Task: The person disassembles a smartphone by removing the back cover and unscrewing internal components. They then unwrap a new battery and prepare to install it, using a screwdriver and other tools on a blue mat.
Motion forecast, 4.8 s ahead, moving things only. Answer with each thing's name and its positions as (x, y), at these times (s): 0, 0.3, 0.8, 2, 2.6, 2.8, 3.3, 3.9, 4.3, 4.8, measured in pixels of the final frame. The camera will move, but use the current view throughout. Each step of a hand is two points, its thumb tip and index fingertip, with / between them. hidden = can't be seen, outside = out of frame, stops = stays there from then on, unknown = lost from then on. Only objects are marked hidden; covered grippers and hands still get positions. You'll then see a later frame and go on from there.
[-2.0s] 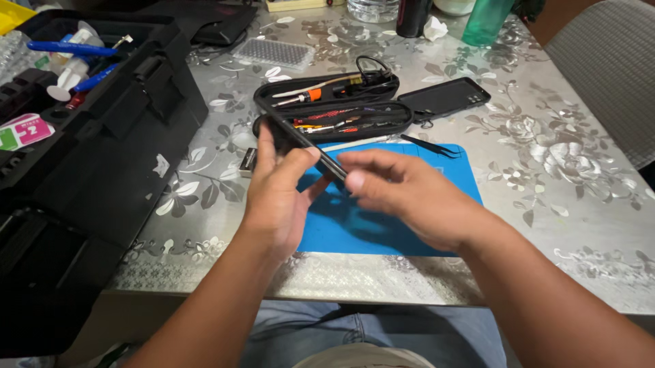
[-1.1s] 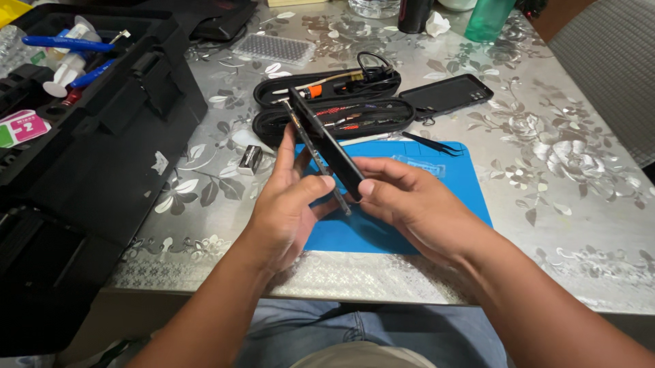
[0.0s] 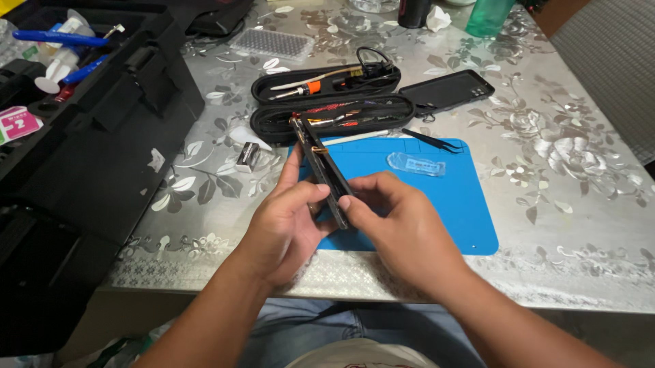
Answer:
smartphone body: (318, 171) (318, 167) (311, 175) (325, 182) (328, 186) (338, 182) (340, 182) (344, 184) (340, 182) (340, 196)
black phone back cover: (331, 169) (332, 166) (339, 164) (351, 188) (353, 197) (359, 206) (361, 208) (363, 210) (360, 212) (371, 181)
left hand: (321, 189)/(311, 135) (319, 187)/(307, 131) (319, 184)/(330, 135) (351, 209)/(348, 149) (352, 212)/(350, 154) (355, 220)/(356, 157) (363, 220)/(360, 149) (360, 231)/(361, 156) (359, 222)/(360, 152) (370, 206)/(362, 156)
right hand: (346, 204)/(347, 191) (348, 205)/(347, 189) (336, 222)/(351, 181) (356, 174)/(371, 126) (370, 175)/(375, 151) (356, 180)/(356, 167) (355, 184)/(353, 166) (353, 182)/(357, 171) (353, 180)/(375, 146) (371, 183)/(382, 155)

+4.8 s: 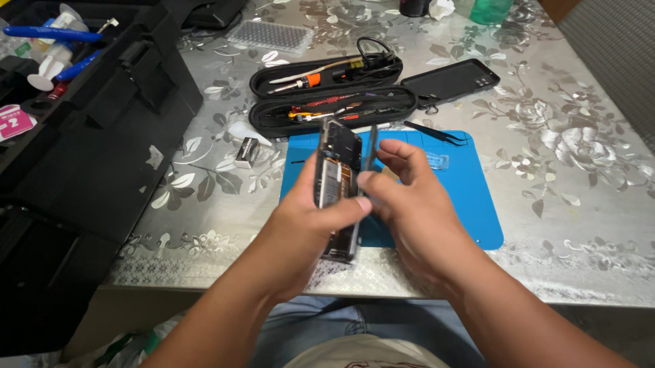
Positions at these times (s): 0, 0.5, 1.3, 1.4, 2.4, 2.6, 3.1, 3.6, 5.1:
smartphone body: (337, 189) (323, 187) (345, 229) (345, 229) (345, 229) (345, 229) (345, 229) (345, 229) (365, 203)
black phone back cover: (368, 174) (400, 193) (404, 176) (401, 176) (391, 173) (404, 154) (458, 100) (462, 74) (451, 80)
clear plastic pry tool: (432, 160) (432, 160) (432, 160) (432, 160) (432, 160) (432, 160) (432, 160) (432, 160) (407, 150)
left hand: (366, 200)/(358, 148) (327, 173)/(337, 156) (331, 185)/(328, 184) (319, 179)/(318, 175) (382, 156)/(379, 149) (394, 154)/(376, 124) (430, 141)/(411, 104) (443, 103)/(427, 75) (380, 227)/(369, 163)
right hand: (368, 175)/(380, 147) (409, 175)/(407, 148) (440, 151)/(453, 133) (437, 150)/(448, 134) (431, 152)/(434, 143) (452, 144)/(457, 134) (513, 98)/(523, 88) (499, 117)/(506, 108) (424, 171)/(419, 156)

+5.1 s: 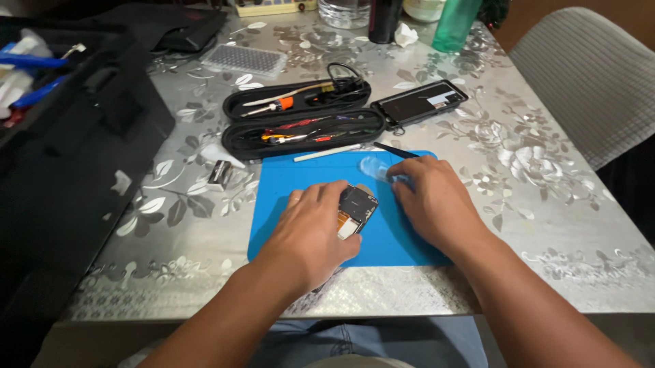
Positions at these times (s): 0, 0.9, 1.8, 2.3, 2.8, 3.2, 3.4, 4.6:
smartphone body: (343, 220) (310, 204) (303, 223) (303, 223) (303, 223) (303, 223) (303, 223) (313, 214)
red precision screwdriver: (297, 124) (297, 124) (297, 124) (297, 124) (299, 122) (300, 121) (300, 124) (389, 151)
clear plastic pry tool: (379, 169) (402, 152) (395, 155) stops
brown opening pick: (365, 189) (356, 193) (411, 133) stops
white stick: (326, 153) (326, 153) (326, 153) (312, 147) stops
left hand: (358, 243)/(345, 182) (317, 226)/(314, 170) (307, 168)/(293, 146) (277, 132)/(273, 139) (278, 139)/(277, 126) (286, 127)/(280, 120) (292, 133)/(286, 125) (323, 235)/(301, 175)
right hand: (397, 187)/(392, 173) (364, 200)/(355, 183) (413, 139)/(415, 127) (349, 173)/(340, 159) (334, 162)/(319, 136) (335, 163)/(321, 140) (336, 160)/(325, 140) (371, 169)/(369, 156)

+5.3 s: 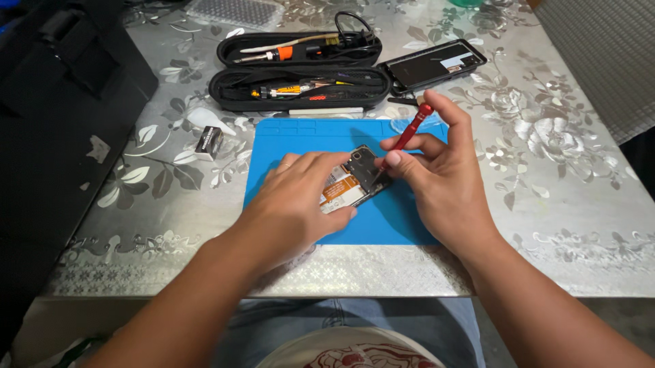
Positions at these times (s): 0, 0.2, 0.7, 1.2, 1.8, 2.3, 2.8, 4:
smartphone body: (341, 188) (330, 188) (324, 186) (318, 195) (318, 195) (318, 195) (318, 195) (326, 184)
red precision screwdriver: (406, 135) (408, 138) (431, 129) (453, 146) (407, 99) (413, 86) (412, 129) (408, 142)
blue silicone mat: (355, 181) (355, 181) (355, 181) (351, 184) (357, 181) (338, 184) (332, 187) (332, 187)
left hand: (350, 217)/(344, 156) (335, 221)/(331, 150) (330, 197)/(335, 124) (272, 166)/(265, 143) (253, 187)/(253, 157) (211, 173)/(219, 150) (311, 199)/(298, 149) (332, 211)/(326, 153)
right hand: (393, 158)/(426, 99) (401, 151)/(432, 99) (421, 137)/(454, 93) (445, 144)/(479, 108) (402, 131)/(399, 118) (410, 114)/(403, 102) (403, 135)/(417, 91) (400, 158)/(428, 110)

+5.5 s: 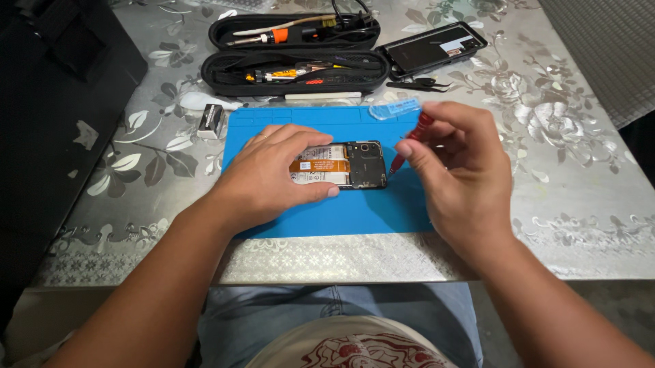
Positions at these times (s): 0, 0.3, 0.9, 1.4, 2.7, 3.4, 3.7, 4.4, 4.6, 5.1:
smartphone body: (330, 166) (328, 169) (329, 176) (326, 164) (324, 167) (312, 169) (312, 169) (322, 170) stops
red precision screwdriver: (410, 142) (413, 143) (396, 139) (402, 139) (403, 145) (404, 143) (414, 142) (432, 144) (431, 142) (438, 133)
left hand: (332, 195)/(325, 141) (331, 199)/(326, 143) (334, 207)/(324, 154) (329, 193)/(321, 147) (365, 191)/(364, 168) (387, 188)/(381, 179) (389, 186)/(381, 183) (300, 108)/(294, 110) (288, 111)/(282, 111) (279, 114)/(283, 110)
right hand: (405, 147)/(429, 110) (405, 139)/(431, 111) (404, 140)/(406, 112) (400, 127)/(402, 103) (399, 135)/(393, 102) (414, 148)/(405, 103) (419, 136)/(429, 85) (448, 130)/(460, 99) (447, 129)/(457, 98) (439, 138)/(477, 86)

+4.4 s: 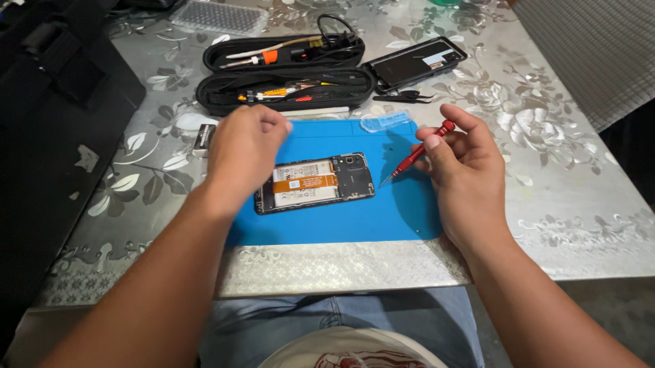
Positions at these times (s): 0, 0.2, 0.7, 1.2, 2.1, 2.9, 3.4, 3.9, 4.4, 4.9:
smartphone body: (313, 183) (313, 183) (313, 183) (313, 183) (313, 183) (313, 183) (313, 183) (313, 183) (296, 176) (294, 177)
red precision screwdriver: (418, 152) (417, 151) (422, 142) (399, 153) (385, 159) (370, 152) (366, 154) (347, 149) (352, 145) (347, 151)
left hand: (289, 123)/(284, 125) (278, 126)/(273, 126) (269, 130)/(273, 126) (271, 132)/(273, 128) (272, 135)/(274, 129) (271, 132)/(273, 127) (271, 133)/(273, 129) (296, 145)/(301, 134) (353, 179)/(353, 165) (349, 179)/(340, 171)
right hand: (432, 138)/(442, 109) (430, 138)/(439, 108) (423, 146)/(456, 97) (400, 162)/(419, 122) (385, 165)/(405, 127) (368, 156)/(378, 113) (363, 159)/(374, 114) (344, 169)/(334, 127) (348, 165)/(343, 119) (335, 173)/(334, 128)

